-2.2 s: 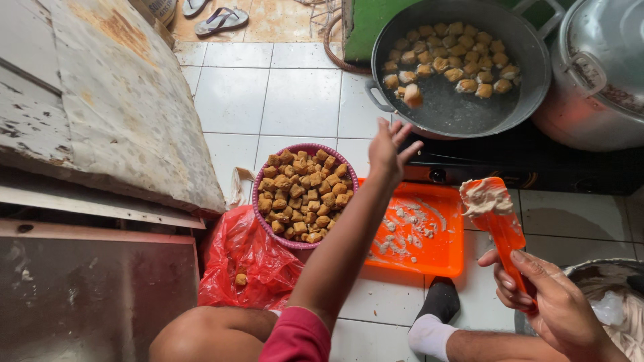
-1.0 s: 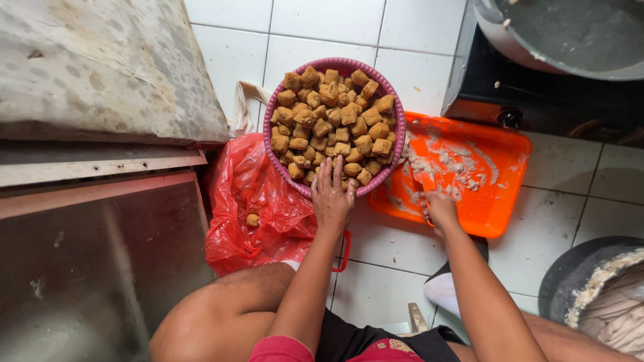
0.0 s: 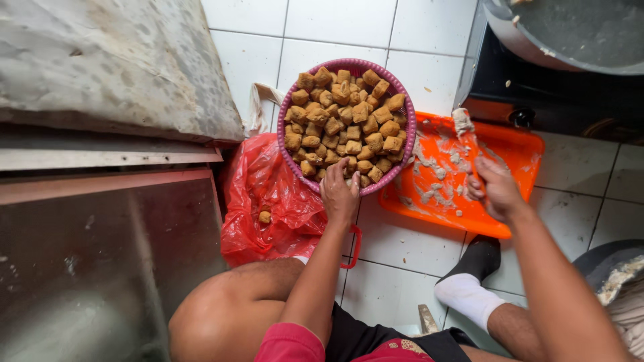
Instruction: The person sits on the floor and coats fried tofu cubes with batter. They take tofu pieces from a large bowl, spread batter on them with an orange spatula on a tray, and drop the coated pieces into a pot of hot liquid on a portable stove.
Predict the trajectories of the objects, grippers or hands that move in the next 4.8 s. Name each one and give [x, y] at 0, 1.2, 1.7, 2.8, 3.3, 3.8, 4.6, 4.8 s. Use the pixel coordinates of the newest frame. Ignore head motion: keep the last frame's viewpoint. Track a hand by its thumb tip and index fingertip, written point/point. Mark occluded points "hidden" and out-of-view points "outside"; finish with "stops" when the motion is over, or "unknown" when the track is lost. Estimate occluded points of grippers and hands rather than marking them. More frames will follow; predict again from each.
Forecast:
orange plastic spatula: [470, 149] [588, 179] [570, 207] [543, 207] [571, 214] [576, 210] [570, 221] [520, 237]
fried tofu cube: hidden [360, 155] [521, 242] [478, 201] [504, 197] [512, 211] [460, 193] [474, 205]
left hand: [356, 173]/[344, 160] [359, 151]/[360, 143] [522, 252]/[540, 239] [476, 203]/[471, 196] [476, 203]/[489, 157] [489, 245]/[506, 170] [461, 205]/[448, 147] [462, 206]/[469, 169]
right hand: [477, 159]/[472, 169] [571, 224]/[561, 227] [542, 259]/[538, 241] [556, 246]/[529, 245] [596, 241]/[600, 218] [603, 240]/[607, 220] [598, 253]/[608, 229] [563, 269]/[569, 244]

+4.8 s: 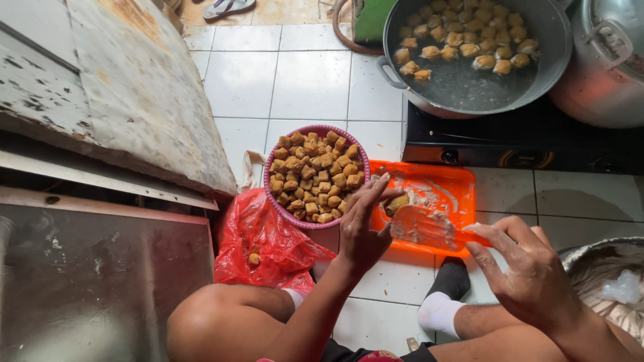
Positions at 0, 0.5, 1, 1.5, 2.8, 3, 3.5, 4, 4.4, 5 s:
orange plastic spatula: [445, 232] [485, 211] [521, 201] [475, 220] [388, 214] [397, 203] [455, 187] [483, 176] [470, 197] [490, 195]
fried tofu cube: [399, 204] [393, 207] [442, 84] hidden hidden hidden hidden hidden hidden hidden
fried tofu cube: hidden hidden hidden hidden [285, 218] [292, 213] [432, 216] [462, 225] [415, 196] [428, 180]
left hand: [396, 212]/[383, 175] [397, 212]/[386, 188] [422, 102]/[408, 91] [277, 176]/[269, 167] [279, 220]/[276, 210] [291, 215]/[286, 208] [437, 217]/[428, 208] [450, 222]/[451, 209] [410, 195]/[416, 193] [416, 189]/[424, 164]
right hand: [477, 250]/[477, 231] [512, 239]/[504, 232] [540, 238]/[522, 237] [499, 240]/[496, 250] [390, 210]/[384, 216] [404, 206]/[397, 215] [451, 222]/[455, 212] [479, 220]/[481, 216] [489, 222]/[474, 231] [511, 211]/[510, 194]

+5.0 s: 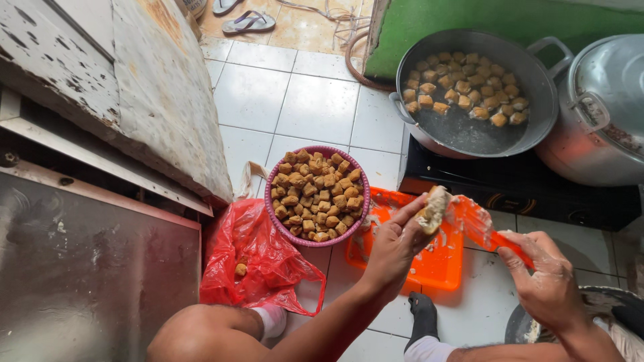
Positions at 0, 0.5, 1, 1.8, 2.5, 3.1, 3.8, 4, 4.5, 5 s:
orange plastic spatula: [485, 232] [487, 233] [465, 253] [520, 223] [518, 229] [414, 258] [366, 257] [368, 257] [408, 225] [491, 190]
fried tofu cube: [432, 211] [441, 221] [428, 218] [395, 254] hidden hidden hidden hidden hidden hidden
left hand: [420, 218]/[428, 197] [438, 241]/[438, 204] [421, 235]/[422, 211] [402, 252]/[396, 250] [363, 197]/[369, 194] [305, 245]/[296, 224] [291, 251]/[287, 243] [289, 251]/[284, 243] [292, 243]/[287, 234] [412, 233]/[423, 222]
right hand: [503, 250]/[502, 234] [498, 253]/[502, 236] [485, 272]/[487, 252] [529, 262]/[510, 251] [529, 260]/[499, 257] [415, 268]/[413, 264] [369, 258]/[364, 265] [370, 258]/[365, 264] [407, 237]/[412, 239] [476, 230]/[475, 227]

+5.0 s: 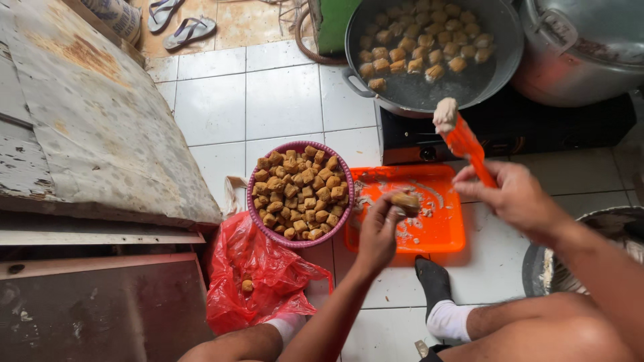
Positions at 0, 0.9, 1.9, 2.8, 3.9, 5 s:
orange plastic spatula: [466, 143] [460, 191] [448, 204] [460, 207] [432, 229] [500, 183]
fried tofu cube: [406, 203] [444, 232] [400, 214] [405, 205] [386, 224] [385, 149]
left hand: [397, 207]/[405, 194] [443, 243]/[438, 208] [392, 203]/[398, 209] [415, 220]/[403, 182] [395, 233]/[360, 193] [388, 145]/[371, 149]
right hand: [460, 188]/[458, 185] [451, 236]/[456, 230] [463, 225]/[449, 234] [481, 221]/[473, 198] [453, 250]/[439, 231] [507, 221]/[477, 213]

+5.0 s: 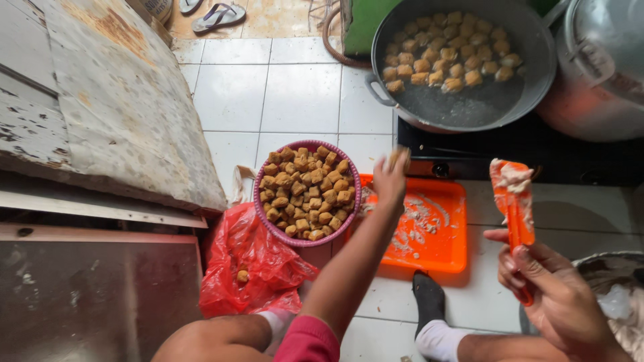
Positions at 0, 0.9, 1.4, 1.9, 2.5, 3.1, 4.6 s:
orange plastic spatula: [515, 211] [436, 225] [383, 246] [379, 228] [425, 185] [462, 209] [468, 221]
fried tofu cube: hidden hidden hidden hidden hidden [430, 239] [425, 215]
left hand: [404, 156]/[386, 156] [310, 233]/[299, 211] [308, 237]/[294, 218] [310, 244]/[302, 238] [313, 230]/[305, 224] [431, 238]/[419, 230] [426, 232]/[425, 201]
right hand: [517, 252]/[486, 238] [455, 233]/[454, 223] [382, 250]/[380, 257] [378, 235]/[373, 231] [430, 202]/[430, 203] [445, 257]/[445, 234] [492, 239]/[484, 219]

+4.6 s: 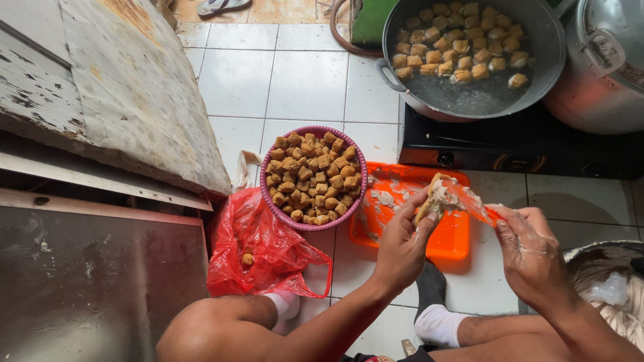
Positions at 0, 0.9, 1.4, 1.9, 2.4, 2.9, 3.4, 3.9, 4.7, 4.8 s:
orange plastic spatula: [475, 207] [481, 215] [476, 215] [527, 203] [529, 216] [523, 218] [520, 218] [490, 201] [474, 219] [461, 218]
fried tofu cube: [433, 199] [418, 208] [385, 191] [450, 97] hidden hidden hidden hidden hidden hidden
fried tofu cube: hidden hidden hidden hidden hidden hidden hidden [461, 248] [426, 224] [432, 225]
left hand: [434, 216]/[433, 186] [427, 217]/[416, 199] [387, 193]/[386, 186] [430, 105]/[425, 110] [323, 185]/[315, 172] [293, 195]/[286, 164] [315, 178]/[307, 175] [461, 266]/[452, 257] [422, 209]/[428, 212] [429, 212]/[433, 209]
right hand: [498, 225]/[491, 205] [504, 234]/[505, 214] [495, 237]/[487, 262] [543, 232]/[511, 247] [545, 246]/[518, 264] [538, 250]/[514, 265] [522, 256]/[506, 260] [470, 251]/[470, 244] [489, 245]/[460, 249] [481, 248]/[459, 246]

